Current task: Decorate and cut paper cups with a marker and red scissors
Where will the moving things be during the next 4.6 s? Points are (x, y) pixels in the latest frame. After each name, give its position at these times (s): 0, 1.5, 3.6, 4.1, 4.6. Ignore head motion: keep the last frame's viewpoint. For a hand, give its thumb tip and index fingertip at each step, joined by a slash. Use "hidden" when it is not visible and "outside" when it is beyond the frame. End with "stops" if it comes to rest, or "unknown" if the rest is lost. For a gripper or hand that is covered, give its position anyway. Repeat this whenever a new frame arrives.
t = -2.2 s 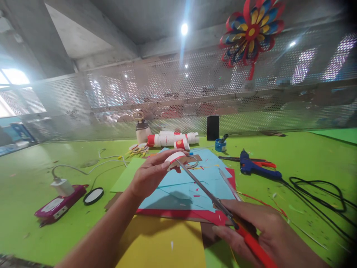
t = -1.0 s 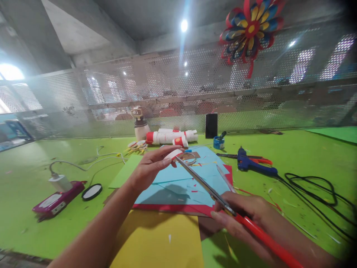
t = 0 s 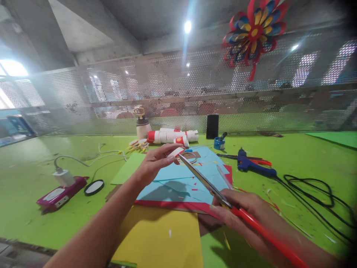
cut-off paper cup base: (176, 153) (175, 157) (173, 161) stops
left hand: (176, 158)/(182, 146) (176, 167)/(183, 151) (166, 168)/(181, 153) stops

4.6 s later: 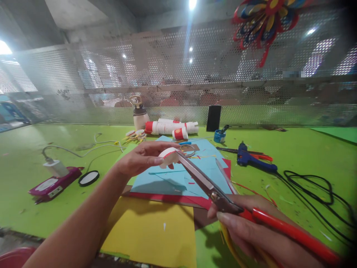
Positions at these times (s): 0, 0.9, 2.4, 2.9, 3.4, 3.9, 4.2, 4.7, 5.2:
large red-handled scissors: hidden (228, 206) (230, 206) (228, 198) (229, 200) (230, 197) (229, 198) (229, 198) (227, 203)
cut-off paper cup base: (168, 156) (169, 156) (169, 159) (165, 149) (165, 146) (168, 144) (167, 144) (167, 144) (172, 147)
left hand: (162, 162)/(179, 148) (163, 164)/(179, 148) (163, 164)/(179, 153) (157, 148)/(173, 141) (156, 137)/(172, 140) (158, 136)/(173, 138) (159, 136)/(174, 138) (159, 136)/(173, 138) (173, 155)/(177, 135)

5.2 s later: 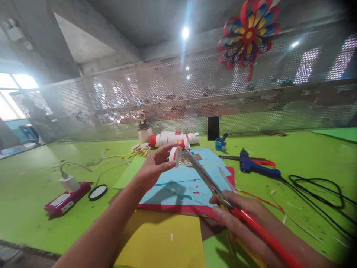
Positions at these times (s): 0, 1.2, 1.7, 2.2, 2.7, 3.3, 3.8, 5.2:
left hand: (176, 163)/(179, 146) (186, 170)/(180, 149) stops
right hand: (214, 214)/(214, 217) (219, 212)/(218, 218) (220, 213)/(214, 215) (225, 214)/(221, 224) (226, 213)/(225, 226) (226, 213)/(219, 214) (226, 211)/(224, 220) (225, 211)/(215, 207)

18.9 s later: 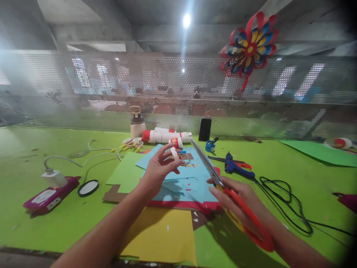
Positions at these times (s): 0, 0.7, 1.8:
large red-handled scissors: (222, 186) (214, 180) (217, 183)
left hand: (184, 161)/(177, 145) (174, 145)/(174, 143) (177, 152)/(174, 144)
right hand: (212, 188)/(208, 185) (207, 178)/(202, 172) (227, 187)/(214, 173)

